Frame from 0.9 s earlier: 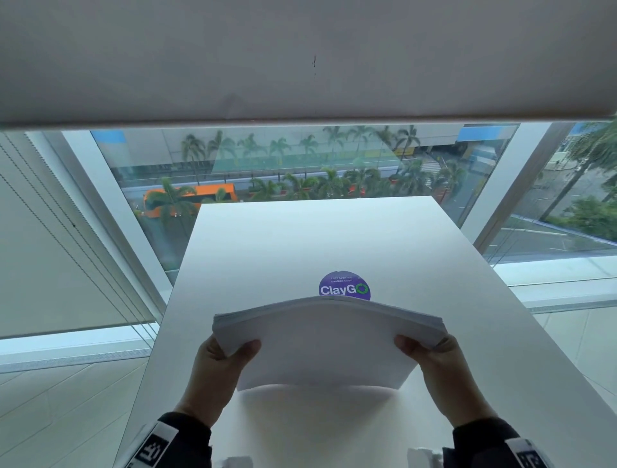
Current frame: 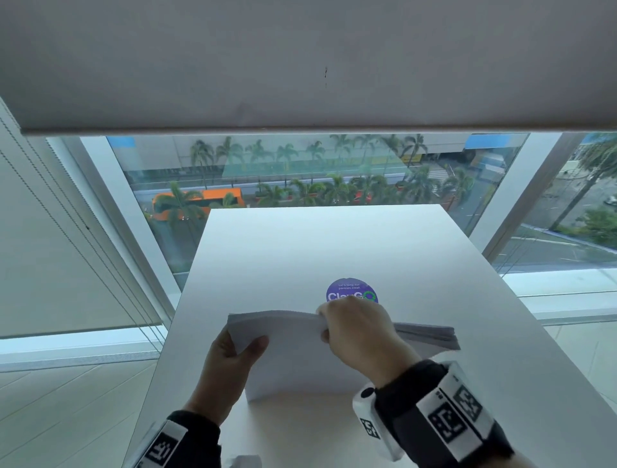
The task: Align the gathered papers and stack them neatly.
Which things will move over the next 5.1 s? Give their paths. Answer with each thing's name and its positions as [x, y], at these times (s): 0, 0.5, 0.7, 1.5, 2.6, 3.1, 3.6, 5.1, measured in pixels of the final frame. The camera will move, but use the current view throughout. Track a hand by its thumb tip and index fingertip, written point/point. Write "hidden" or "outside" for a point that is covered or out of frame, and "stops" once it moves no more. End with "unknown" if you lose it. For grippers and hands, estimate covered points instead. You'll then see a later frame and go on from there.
stack of white paper: [328, 355] [318, 307] [319, 308] [329, 338] [329, 339] [328, 340] [334, 343] [345, 309]
left hand: [265, 342]/[266, 324] [242, 326]/[231, 303] [268, 310]/[263, 290] [269, 283]/[260, 299] [275, 326]/[281, 314] [277, 323]/[282, 315] [283, 360]/[277, 347] [282, 336]/[291, 338]
right hand: [333, 320]/[322, 319] [367, 294]/[369, 297] [360, 312]/[360, 307] [382, 309]/[394, 293] [360, 304]/[332, 290] [340, 303]/[332, 296] [390, 308]/[393, 297] [410, 320]/[410, 317]

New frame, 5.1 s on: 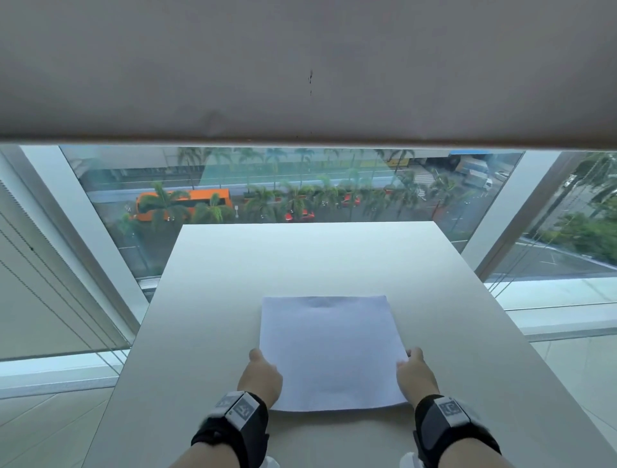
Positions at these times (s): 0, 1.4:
left hand: [257, 390]/[268, 389] [269, 397]/[270, 386]
right hand: [406, 364]/[406, 358] [409, 388]/[397, 365]

